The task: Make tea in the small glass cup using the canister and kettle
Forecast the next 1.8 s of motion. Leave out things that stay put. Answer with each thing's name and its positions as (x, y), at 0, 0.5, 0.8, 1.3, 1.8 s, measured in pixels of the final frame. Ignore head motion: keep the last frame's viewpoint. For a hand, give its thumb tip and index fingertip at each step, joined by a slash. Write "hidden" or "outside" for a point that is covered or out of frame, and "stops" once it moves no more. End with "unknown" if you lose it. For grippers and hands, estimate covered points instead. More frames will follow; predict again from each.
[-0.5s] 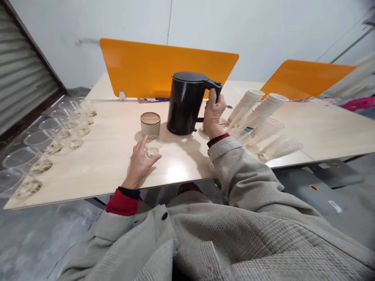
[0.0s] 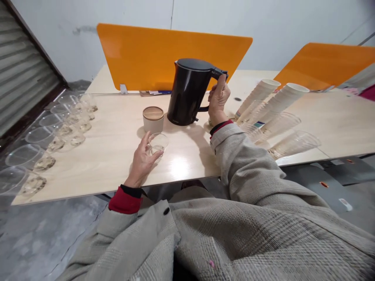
left hand: (163, 151)/(151, 131) (160, 150)/(150, 133) (162, 151)/(148, 131) (144, 145)/(138, 135) (151, 149)/(149, 142)

